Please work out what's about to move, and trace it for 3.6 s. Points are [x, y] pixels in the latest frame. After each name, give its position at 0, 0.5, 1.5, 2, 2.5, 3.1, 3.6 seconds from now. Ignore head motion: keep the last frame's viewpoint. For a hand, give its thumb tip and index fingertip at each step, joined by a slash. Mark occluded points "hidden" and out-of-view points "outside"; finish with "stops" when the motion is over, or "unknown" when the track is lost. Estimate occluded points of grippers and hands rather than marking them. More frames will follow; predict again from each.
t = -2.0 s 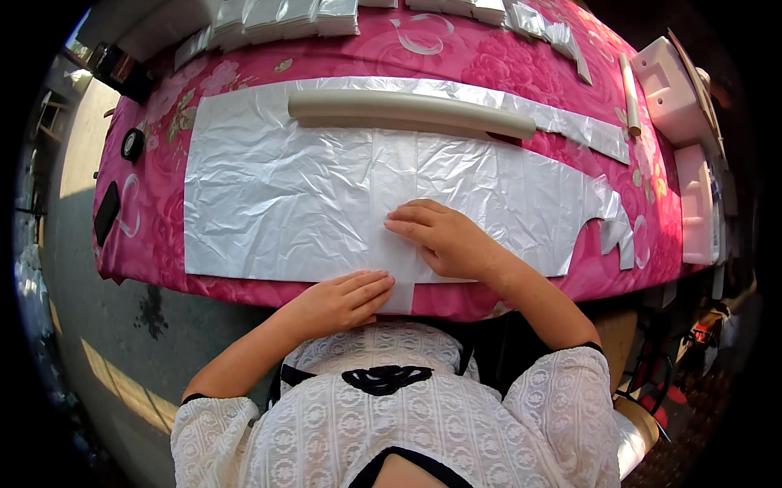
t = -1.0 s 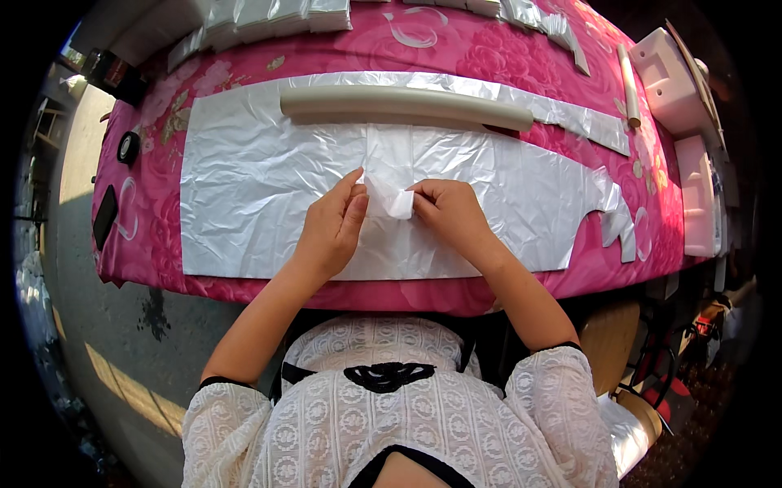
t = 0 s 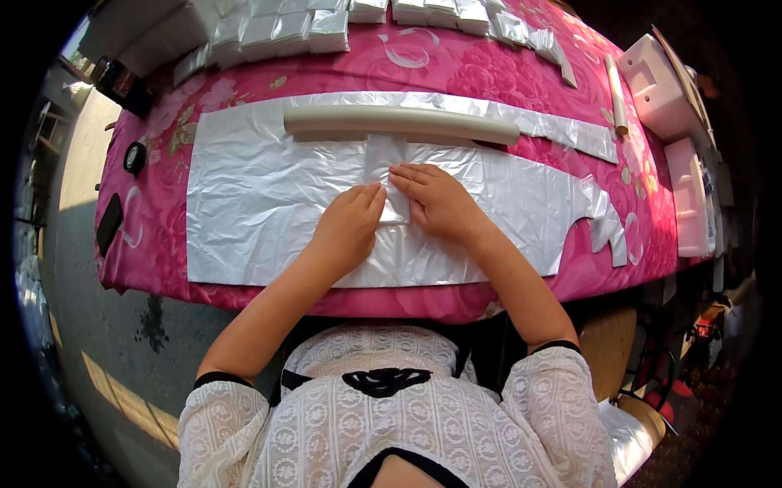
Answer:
white plastic bag: [389, 183] [397, 245] [399, 203] [400, 210] [380, 210] [343, 213] [366, 46]
left hand: [369, 223]/[381, 190] [373, 260]/[387, 231] [420, 228]/[394, 170] [424, 233]/[386, 164] [339, 327]/[349, 324] [309, 297]/[309, 269] [319, 279]/[321, 245]
right hand: [411, 199]/[393, 177] [413, 239]/[405, 229] [405, 197]/[412, 210] [414, 215]/[429, 199] [340, 234]/[349, 187] [365, 206]/[366, 201] [380, 51]/[391, 50]

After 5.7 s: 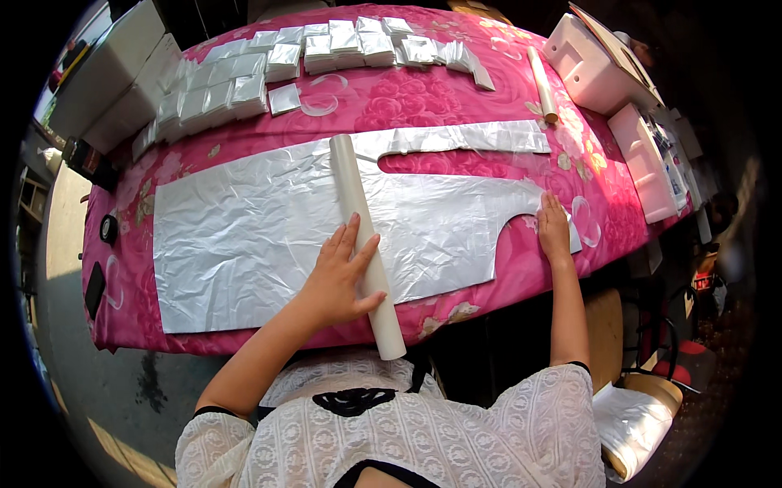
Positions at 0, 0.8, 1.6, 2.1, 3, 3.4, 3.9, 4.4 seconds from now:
white plastic bag: [324, 226] [327, 231] [327, 236] [298, 237] [293, 236] [293, 236] [278, 224] [254, 241]
left hand: [378, 294]/[377, 237] [387, 302]/[382, 254] [358, 267]/[366, 258] [199, 280]/[198, 270] [355, 257]/[349, 217] [355, 259]/[349, 219] [366, 259]/[355, 217] [368, 260]/[358, 213]
right hand: [537, 210]/[540, 195] [434, 236]/[440, 203] [368, 295]/[363, 275] [379, 349]/[401, 339] [369, 179]/[369, 206] [477, 100]/[460, 89] [186, 236]/[189, 220] [349, 265]/[337, 226]

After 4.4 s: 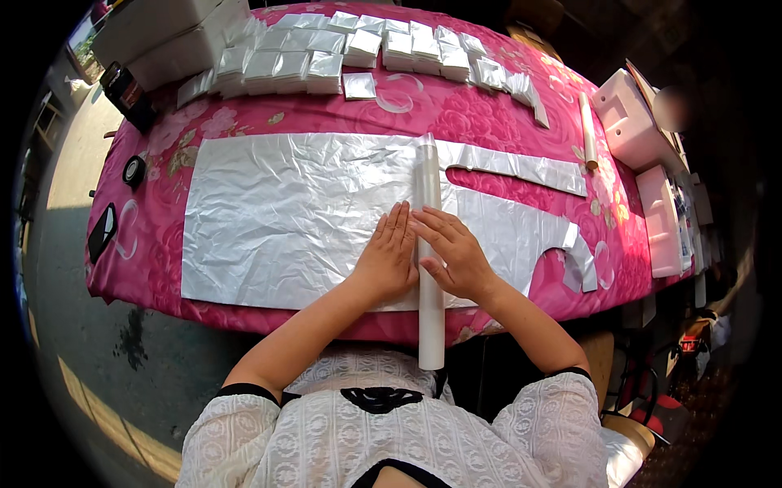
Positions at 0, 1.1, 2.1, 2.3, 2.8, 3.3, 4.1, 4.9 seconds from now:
beige roller tube: [430, 253] [215, 237] [339, 235] [337, 255] [318, 298] [314, 313] [365, 253] [396, 235]
white plastic bag: [318, 220] [218, 206] [354, 189] [362, 208] [347, 255] [366, 244] [376, 224] [370, 245]
left hand: [415, 261]/[417, 215] [228, 327]/[195, 300] [322, 318]/[337, 307] [319, 305]/[333, 307] [279, 343]/[317, 361] [267, 381]/[294, 378] [348, 305]/[360, 266] [384, 349]/[381, 294]
right hand: [413, 263]/[407, 223] [197, 256]/[182, 226] [325, 212]/[335, 196] [336, 214]/[346, 208] [389, 178]/[389, 191] [421, 173]/[422, 180] [412, 160]/[413, 168] [425, 256]/[421, 224]

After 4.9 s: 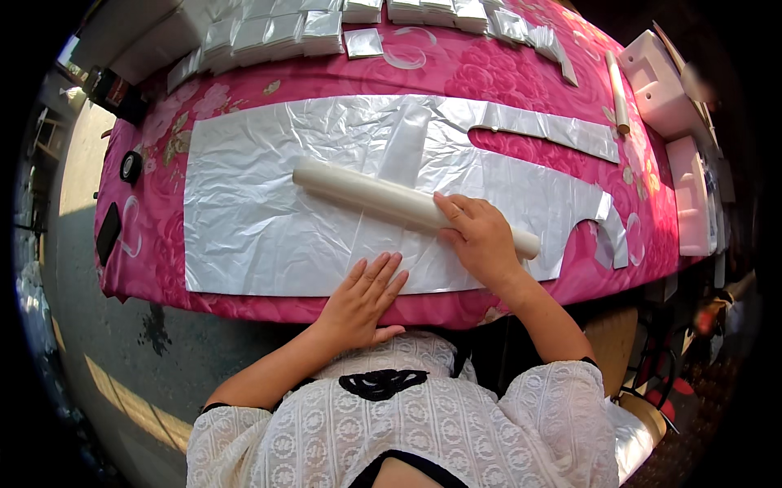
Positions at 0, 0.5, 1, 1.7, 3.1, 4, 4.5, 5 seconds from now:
beige roller tube: [415, 207] [421, 244] [379, 121] stops
white plastic bag: [386, 220] [385, 210] [380, 217] [379, 238] [382, 201] [387, 262] [376, 211] [383, 212]
left hand: [404, 331]/[400, 273] [389, 320]/[408, 283] [390, 321]/[410, 293] [362, 332]/[372, 315] [390, 259]/[376, 204] [362, 274]/[384, 251] [367, 228]/[335, 187] [399, 237]/[373, 180]
right hand: [449, 229]/[443, 194] [462, 251]/[441, 223] [410, 128]/[392, 102] [409, 267]/[380, 244] [398, 220]/[407, 195] [410, 255]/[393, 245] [394, 214]/[404, 224] [394, 210]/[406, 225]

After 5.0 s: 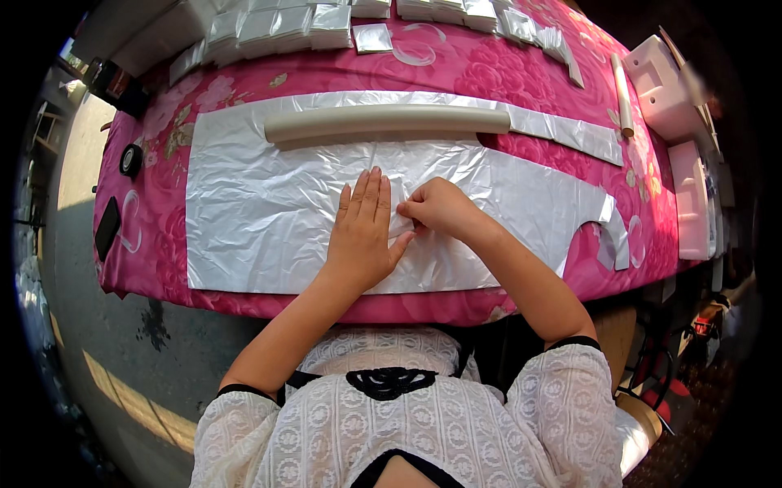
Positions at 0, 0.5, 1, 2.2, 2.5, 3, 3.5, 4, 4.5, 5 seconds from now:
beige roller tube: [387, 121] [387, 121] [387, 121] [387, 121] [387, 121] [387, 121] [387, 121] [431, 197] [451, 219] [457, 222]
white plastic bag: [391, 210] [394, 219] [399, 209] [384, 318] [388, 313] [410, 40] [391, 37] stops
white plastic bag: [328, 195] [328, 195] [328, 195] [328, 195] [328, 195] [328, 195] [328, 195] [328, 195] [328, 195] [408, 198]
left hand: [406, 235]/[381, 177] [415, 246]/[377, 178] [379, 267]/[379, 238] [359, 326]/[363, 326] [356, 310]/[361, 296] [348, 274]/[353, 249] [342, 272]/[347, 246] [416, 268]/[416, 216] [463, 281]/[462, 222] [467, 270]/[466, 229]
right hand: [400, 208]/[412, 223] [399, 229]/[414, 220] [374, 203]/[372, 172] [364, 323]/[358, 297] [397, 296]/[399, 293] [418, 47]/[419, 44] [404, 71]/[417, 65] [458, 276]/[468, 236] [578, 209]/[583, 191] [507, 244]/[514, 238]

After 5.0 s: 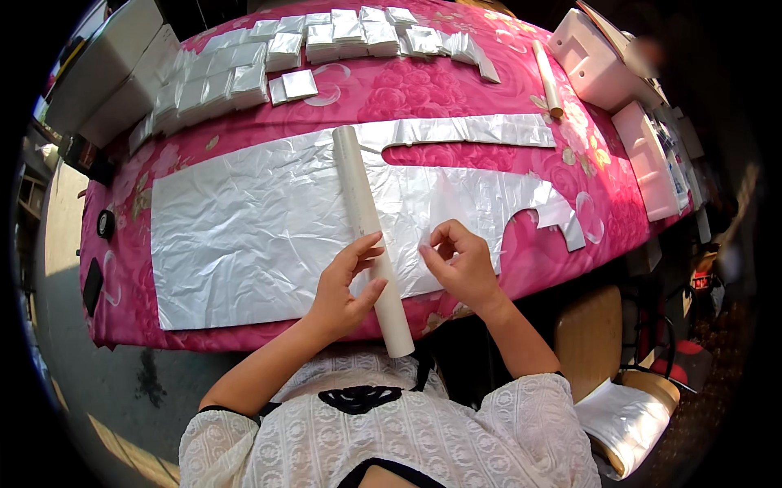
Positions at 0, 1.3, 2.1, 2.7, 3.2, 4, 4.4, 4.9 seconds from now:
beige roller tube: [369, 238] [392, 245] [388, 239] [388, 239] [388, 239] [370, 249] [227, 278] [190, 279]
white plastic bag: [330, 226] [297, 228] [301, 227] [300, 222] [289, 225] [259, 234] [229, 238] [201, 235]
left hand: [386, 281]/[382, 244] [363, 245]/[367, 209] [370, 259]/[362, 212] [371, 258]/[363, 211] [388, 254]/[378, 209] [312, 256]/[300, 204] [181, 329]/[171, 300] [210, 355]/[175, 330]
right hand: [426, 250]/[433, 243] [400, 337]/[416, 333] [420, 114]/[406, 118] [550, 59]/[533, 43] [174, 259]/[174, 247] [362, 279]/[346, 237] [246, 326]/[225, 307] [182, 289]/[165, 270]

